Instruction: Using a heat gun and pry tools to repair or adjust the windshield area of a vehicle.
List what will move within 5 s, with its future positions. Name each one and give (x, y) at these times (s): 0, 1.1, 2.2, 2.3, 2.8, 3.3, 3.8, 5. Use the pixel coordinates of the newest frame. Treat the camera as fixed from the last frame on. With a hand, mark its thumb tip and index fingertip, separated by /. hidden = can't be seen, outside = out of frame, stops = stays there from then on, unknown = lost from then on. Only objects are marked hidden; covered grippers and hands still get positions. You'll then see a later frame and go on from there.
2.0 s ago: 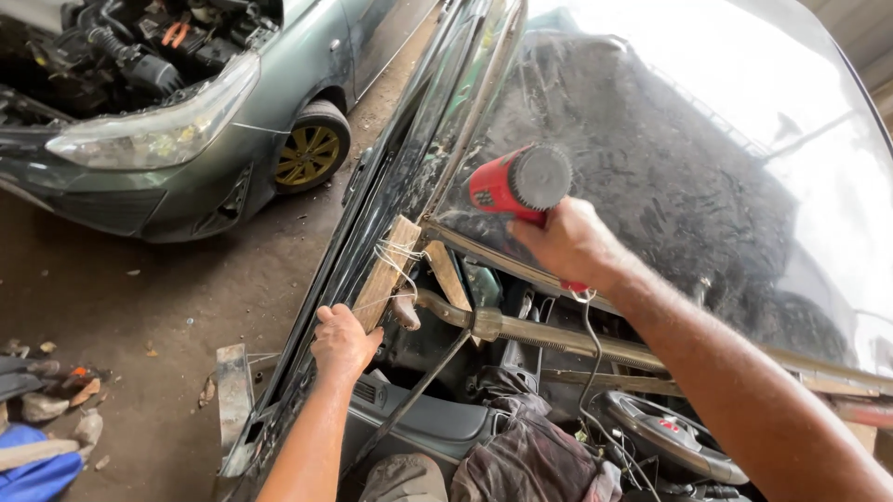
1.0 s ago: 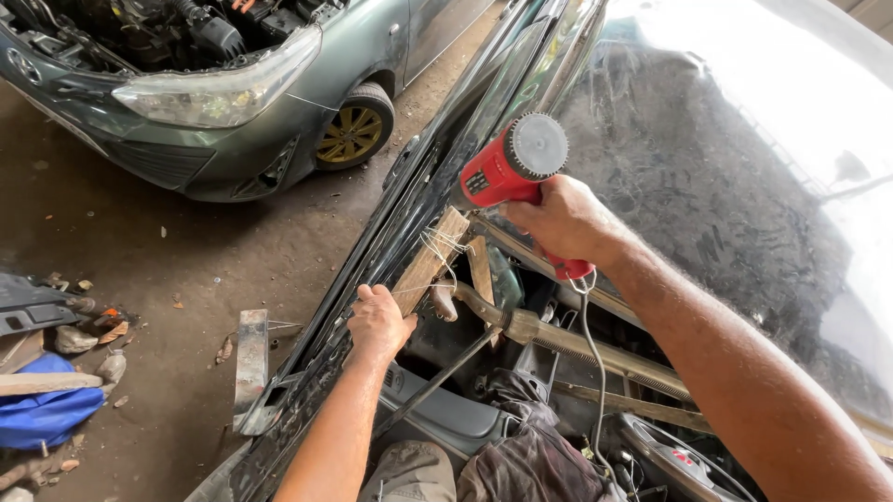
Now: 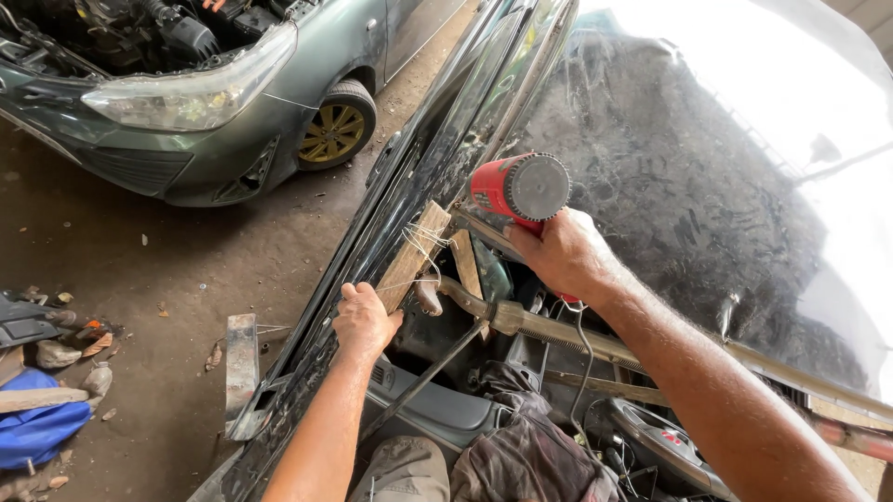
red heat gun: (519, 195) (510, 197) (571, 139) (575, 143) (514, 197) (561, 170) (523, 265) (531, 148)
right hand: (509, 235)/(516, 212) (504, 234)/(507, 211) (551, 173)/(563, 163) (551, 177)/(561, 169) (509, 232)/(511, 205) (543, 206)/(554, 194) (518, 302)/(522, 279) (518, 181)/(529, 168)

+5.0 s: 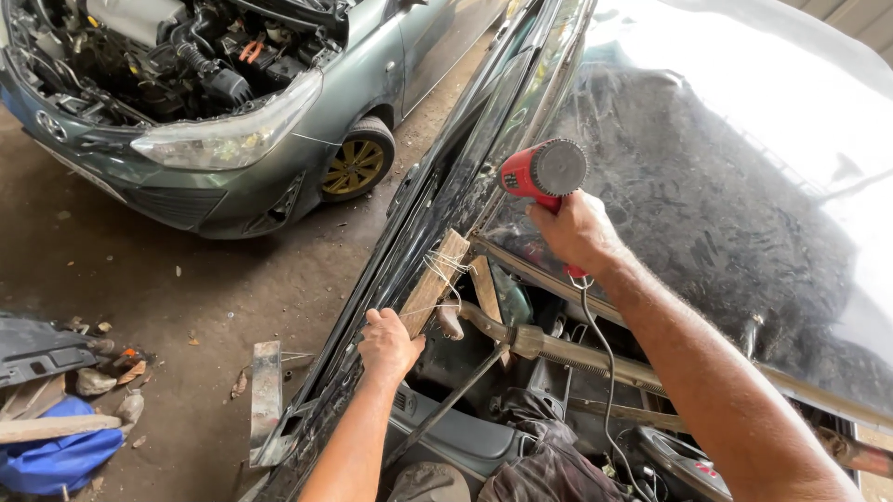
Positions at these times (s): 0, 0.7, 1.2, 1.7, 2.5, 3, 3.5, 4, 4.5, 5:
red heat gun: (543, 179) (511, 191) (444, 240) (532, 220) (638, 292) (543, 302) (627, 310) (576, 282) (666, 343) (766, 394)
left hand: (425, 341)/(388, 322) (423, 343)/(387, 323) (423, 344)/(387, 324) (425, 342)/(389, 325) (430, 339)/(391, 320) (429, 343)/(387, 319) (396, 369)/(358, 353) (374, 374)/(350, 355) stops
right hand: (531, 210)/(542, 197) (499, 226)/(507, 218) (445, 274)/(452, 262) (519, 253)/(527, 235) (602, 315)/(604, 316) (516, 332)/(528, 320) (587, 326)/(585, 327) (549, 307)/(554, 304) (627, 360)/(628, 364) (713, 395)/(714, 401)

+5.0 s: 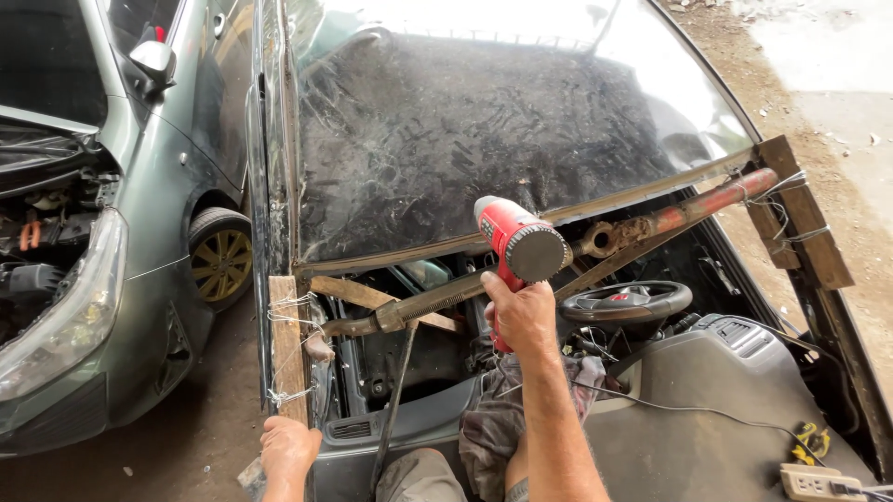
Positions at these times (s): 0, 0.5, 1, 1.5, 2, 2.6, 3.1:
red heat gun: (518, 247) (488, 257) (445, 288) (422, 269) (444, 208) (561, 201) (599, 166)
left hand: (313, 431)/(269, 434) (427, 353)/(434, 332) (458, 316)/(464, 303) (452, 289)/(453, 299) (475, 246)/(468, 244) (584, 251)/(566, 231) (608, 370)/(593, 338)
right hand: (486, 274)/(494, 276) (486, 283)/(490, 279) (475, 323)/(475, 287) (574, 388)/(587, 376) (618, 466)/(636, 466) (536, 296)/(531, 277) (589, 253)/(574, 215)

